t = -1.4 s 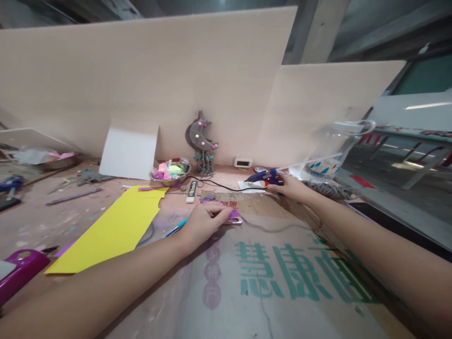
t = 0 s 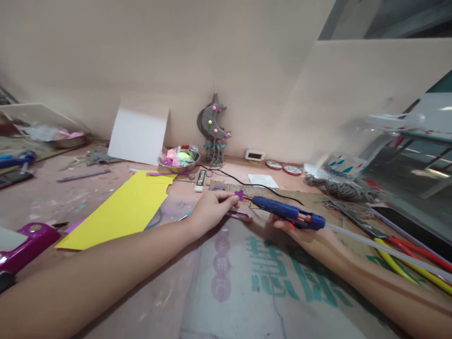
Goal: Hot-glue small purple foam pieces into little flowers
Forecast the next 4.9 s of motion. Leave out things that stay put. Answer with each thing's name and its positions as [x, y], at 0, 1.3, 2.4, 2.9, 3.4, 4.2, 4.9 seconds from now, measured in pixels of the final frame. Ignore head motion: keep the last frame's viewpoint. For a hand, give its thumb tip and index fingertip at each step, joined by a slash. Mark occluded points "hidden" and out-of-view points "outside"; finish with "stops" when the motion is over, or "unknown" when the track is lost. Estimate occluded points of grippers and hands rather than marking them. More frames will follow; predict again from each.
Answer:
purple foam flower: [239, 195] [247, 202] [244, 201] [244, 201] [243, 200] [243, 199] [241, 197]
left hand: [239, 197]/[238, 207] [244, 203]/[246, 213] [239, 203]/[239, 213] [239, 202]/[238, 212] [238, 202]/[238, 211] stops

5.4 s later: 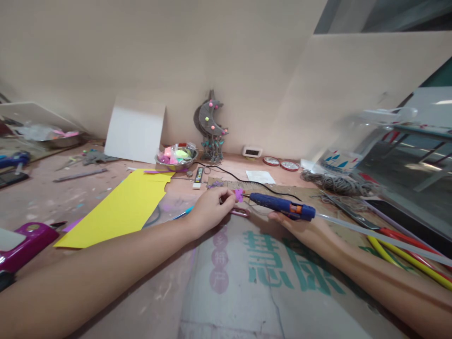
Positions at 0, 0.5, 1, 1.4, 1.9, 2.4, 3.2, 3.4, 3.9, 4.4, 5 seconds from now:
blue hot glue gun: [282, 205] [282, 205] [307, 182] [283, 164] [276, 170] [273, 175] [271, 176] [275, 167] stops
short grey yarn strand: hidden hidden [268, 213] [274, 216] [271, 215] [269, 215] [272, 216] [271, 216] [273, 217] [270, 214] [258, 204]
right hand: [267, 212]/[272, 214] [268, 210]/[273, 215] [291, 191]/[282, 199] [277, 171]/[283, 175] [283, 184]/[291, 172] [271, 196]/[282, 203] [277, 180]/[271, 177] [285, 173]/[278, 173] [283, 175]/[282, 172] [278, 191]/[279, 191] [272, 203]/[267, 208]

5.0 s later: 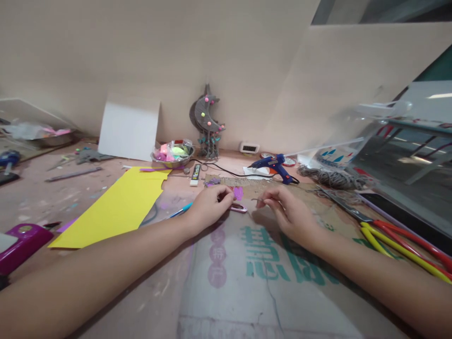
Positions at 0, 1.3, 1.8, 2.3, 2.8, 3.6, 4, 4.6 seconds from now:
purple foam flower: [237, 193] [246, 201] [231, 181] [244, 193] [251, 196] [242, 198] [244, 196] [246, 196]
short grey yarn strand: [256, 200] hidden [274, 201] [266, 217] [265, 216] [262, 215] hidden hidden
left hand: [235, 195]/[234, 203] [244, 202]/[240, 210] [228, 182]/[227, 190] [242, 194]/[243, 202] [226, 190]/[230, 195] [238, 194]/[235, 203] [240, 194]/[239, 203] [241, 196]/[241, 205]
right hand: [269, 199]/[264, 203] [260, 200]/[253, 198] [273, 186]/[275, 187] [255, 194]/[255, 201] [255, 195]/[256, 202] [255, 198]/[255, 206] [249, 204]/[254, 216] [247, 202]/[244, 203]

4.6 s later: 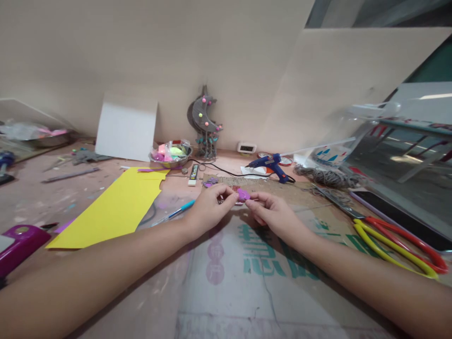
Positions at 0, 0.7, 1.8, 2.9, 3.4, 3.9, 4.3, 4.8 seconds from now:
purple foam flower: [243, 195] [244, 198] [244, 206] [242, 201] [243, 206] [244, 205] [244, 206] [243, 213]
left hand: [238, 195]/[238, 203] [239, 199]/[241, 203] [239, 208]/[241, 214] [238, 203]/[236, 210] [239, 207]/[238, 215] [239, 206]/[237, 213] [242, 206]/[240, 214] [239, 209]/[245, 211]
right hand: [244, 201]/[241, 202] [245, 200]/[246, 209] [257, 205]/[248, 205] [247, 202]/[244, 207] [245, 206]/[245, 200] [248, 203]/[245, 202] [246, 204]/[244, 206] [246, 210]/[240, 209]

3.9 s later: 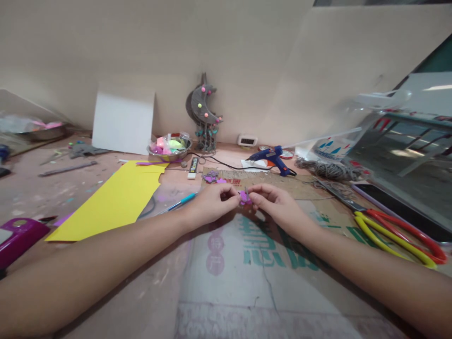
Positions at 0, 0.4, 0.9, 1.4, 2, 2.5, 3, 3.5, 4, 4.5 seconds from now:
purple foam flower: [245, 198] [245, 199] [244, 205] [246, 197] [245, 201] [244, 199] [244, 200] [241, 190] [238, 186] [238, 186]
left hand: [240, 199]/[237, 206] [242, 199]/[241, 206] [239, 201]/[246, 204] [238, 206]/[236, 212] [244, 199]/[244, 202] [242, 197]/[240, 202] [242, 197]/[241, 202] [238, 190]/[236, 197] [238, 187]/[234, 193] [236, 187]/[232, 193]
right hand: [248, 195]/[246, 194] [247, 196]/[245, 198] [247, 202]/[240, 202] [256, 194]/[248, 190] [251, 201]/[247, 196] [247, 199]/[245, 202] [250, 197]/[248, 204] [295, 167]/[280, 181] [308, 143]/[308, 145] [429, 79]/[427, 90]

